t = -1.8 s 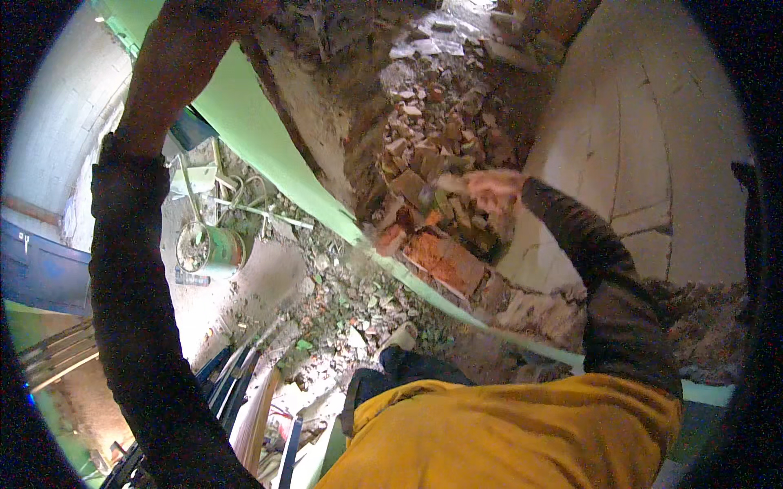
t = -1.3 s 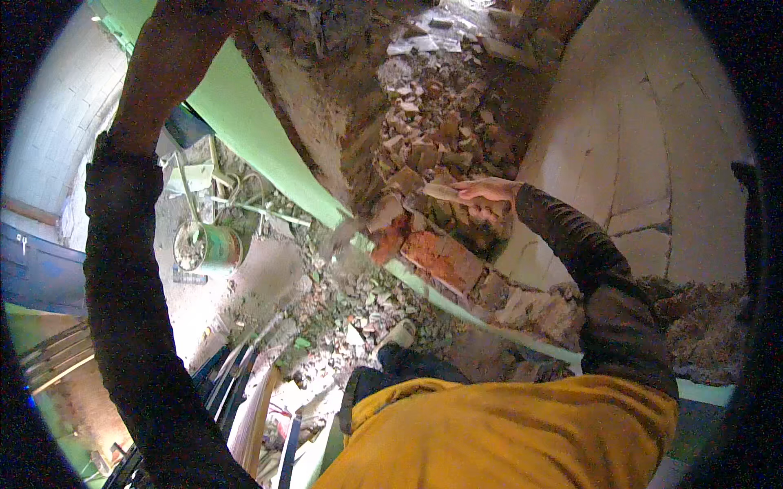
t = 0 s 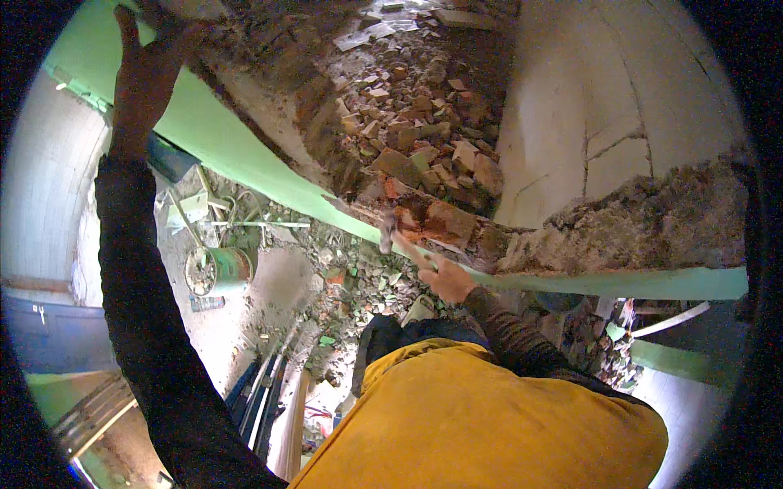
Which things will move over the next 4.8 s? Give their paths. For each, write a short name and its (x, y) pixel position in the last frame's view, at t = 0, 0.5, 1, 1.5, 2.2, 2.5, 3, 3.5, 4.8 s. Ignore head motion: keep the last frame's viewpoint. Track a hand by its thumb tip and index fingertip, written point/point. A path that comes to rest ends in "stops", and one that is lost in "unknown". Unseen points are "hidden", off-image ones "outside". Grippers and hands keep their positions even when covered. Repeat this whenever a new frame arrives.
hammer with wooden handle: (406, 248) (438, 290) (453, 225) (414, 239) (380, 233) (392, 218) (417, 197) (339, 273) (443, 353)
orange brick fragment: (411, 225) (411, 225) (411, 225) (411, 229) (366, 299) stops
left hand: (155, 65)/(192, 24) (176, 53)/(196, 24) (186, 47)/(201, 28) (204, 44)/(150, 1) (208, 43)/(156, 3) (199, 160)/(181, 121) (212, 346)/(209, 341) (220, 345)/(215, 337) (230, 197)/(230, 190)
right hand: (424, 274)/(425, 256) (444, 314)/(447, 313) (455, 252)/(458, 239) (401, 261)/(418, 257) (368, 259)/(380, 251) (383, 245)/(379, 241) (416, 227)/(407, 225) (337, 288)/(339, 287) (451, 327)/(444, 321)

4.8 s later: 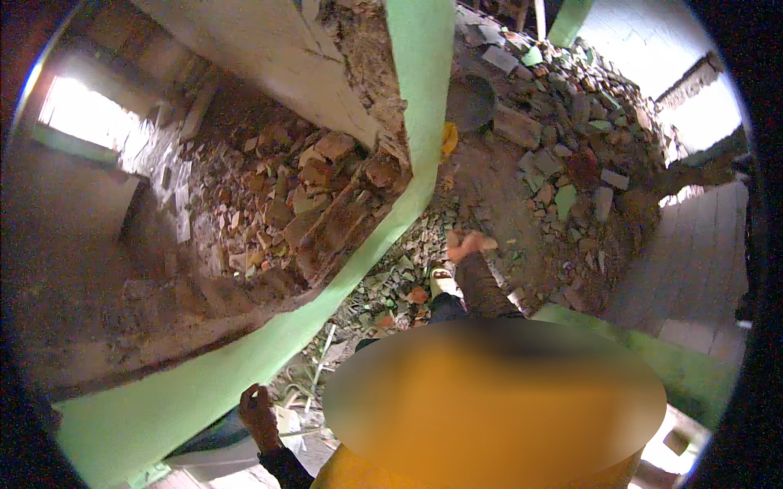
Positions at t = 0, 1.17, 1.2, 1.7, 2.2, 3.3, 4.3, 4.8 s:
hammer with wooden handle: (483, 244) (412, 217) (415, 217) (410, 206) (404, 205) (324, 237) (446, 326) (369, 271)
left hand: (263, 391)/(259, 388) (172, 376)/(118, 392) (172, 374)/(118, 392) (162, 373)/(123, 385) (161, 374)/(119, 387) (163, 377)/(119, 389) (164, 384)/(121, 380) (174, 385)/(123, 377)
right hand: (461, 229)/(452, 234) (412, 227)/(400, 242) (414, 229)/(402, 244) (400, 220)/(395, 232) (398, 215)/(388, 228) (326, 260)/(332, 268) (442, 323)/(431, 328) (357, 284)/(348, 291)

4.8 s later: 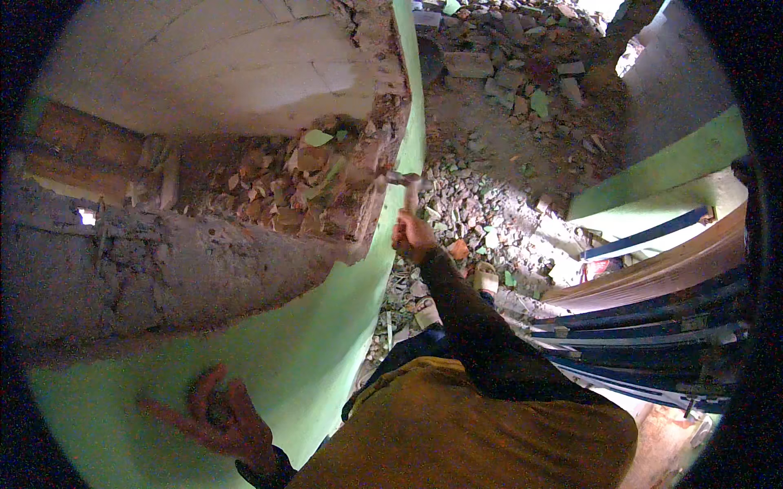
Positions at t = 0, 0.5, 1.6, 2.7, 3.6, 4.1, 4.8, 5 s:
hammer with wooden handle: (410, 197) (401, 196) (480, 166) (473, 242) (419, 204) (493, 206) (445, 200) (428, 190)
left hand: (226, 381)/(144, 393) (231, 382)/(146, 394) (229, 378)/(147, 391) (228, 389)/(161, 401) (174, 425)/(112, 471) (181, 415)/(109, 461) (184, 418)/(108, 461) (178, 427)/(108, 453)
right hand: (403, 216)/(397, 230) (421, 198)/(411, 208) (458, 166)/(450, 179) (442, 226)/(436, 233) (421, 211)/(421, 226) (459, 197)/(452, 207) (444, 198)/(438, 211) (432, 196)/(433, 214)

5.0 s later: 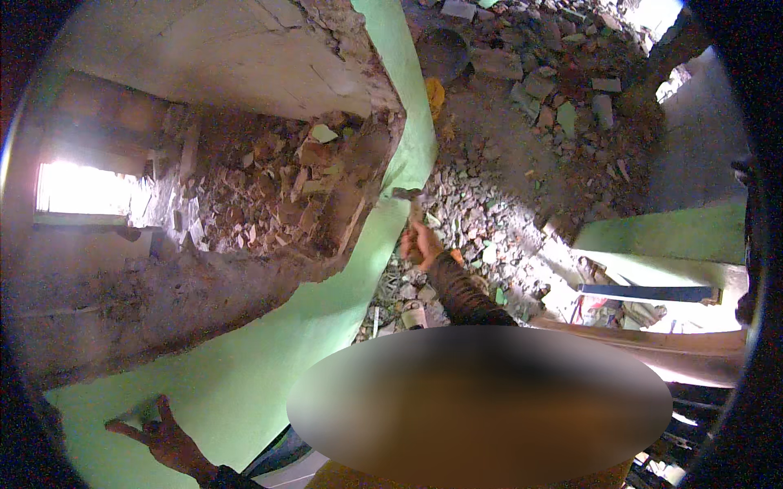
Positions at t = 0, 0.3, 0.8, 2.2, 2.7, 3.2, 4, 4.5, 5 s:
hammer with wooden handle: (414, 211) (515, 244) (471, 211) (382, 181) (393, 189) (543, 244) (525, 238) (486, 230) (388, 225)
left hand: (160, 404)/(110, 419) (164, 394)/(114, 416) (165, 403)/(119, 428) (157, 408)/(115, 422) (163, 404)/(114, 435) (162, 401)/(113, 431) (160, 407)/(117, 420) stops
right hand: (417, 218)/(414, 237) (493, 227)/(482, 237) (471, 212)/(465, 227) (398, 188)/(392, 208) (393, 198)/(389, 210) (516, 221)/(503, 226) (482, 203)/(471, 214) (488, 233)/(487, 243) (388, 242)/(391, 253)

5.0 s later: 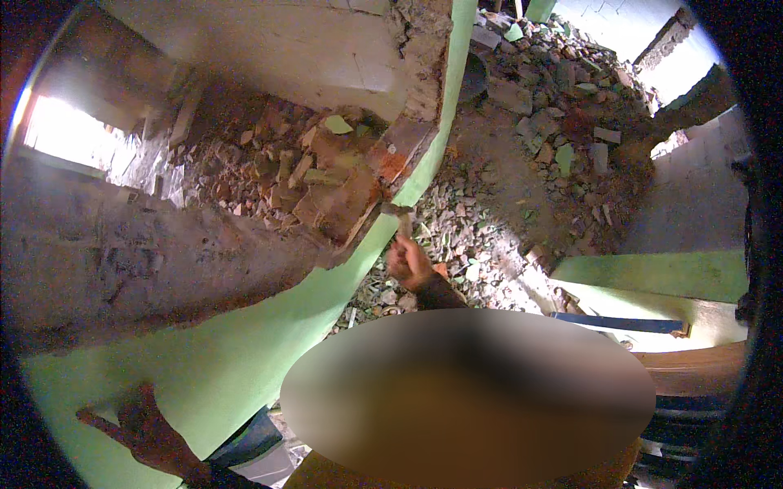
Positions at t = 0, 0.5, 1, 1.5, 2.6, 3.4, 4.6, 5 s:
hammer with wooden handle: (403, 225) (443, 253) (533, 282) (440, 241) (400, 221) (330, 165) (460, 266) (506, 217)
left hand: (140, 395)/(87, 407) (140, 391)/(84, 410) (150, 408)/(93, 447) (144, 412)/(99, 433) (144, 415)/(96, 450) (159, 389)/(99, 426) (145, 393)/(97, 413) (145, 392)/(97, 412)
right hand: (399, 241)/(400, 253) (436, 239)/(428, 249) (517, 265)/(509, 266) (442, 249)/(442, 264) (409, 217)/(403, 231) (340, 179)/(341, 192) (461, 270)/(457, 280) (481, 200)/(476, 203)

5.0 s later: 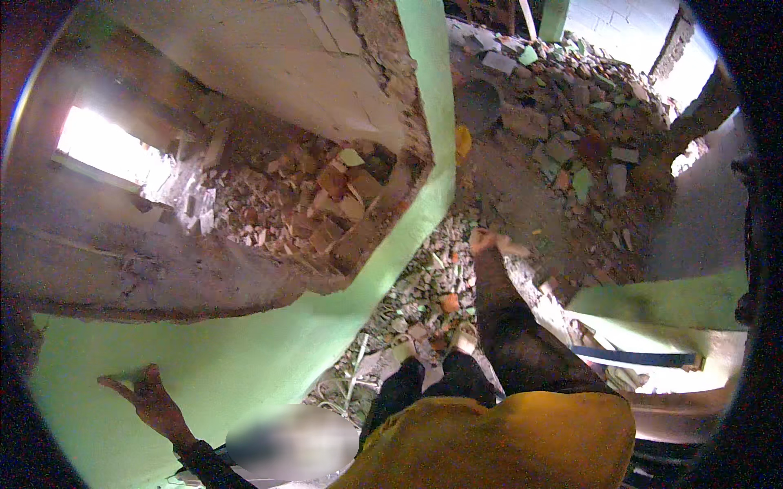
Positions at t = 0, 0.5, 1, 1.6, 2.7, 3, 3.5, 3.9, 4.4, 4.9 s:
hammer with wooden handle: (510, 248) (440, 237) (434, 212) (472, 255) (487, 276) (463, 268) (525, 300) (419, 242) (477, 241) (461, 274)
right hand: (485, 231)/(479, 235) (449, 246)/(444, 258) (431, 220)/(426, 230) (454, 239)/(447, 249) (487, 279)/(480, 293) (432, 255)/(426, 264) (511, 287)/(504, 291) (418, 247)/(415, 260) (453, 228)/(449, 236) (463, 280)/(458, 291)

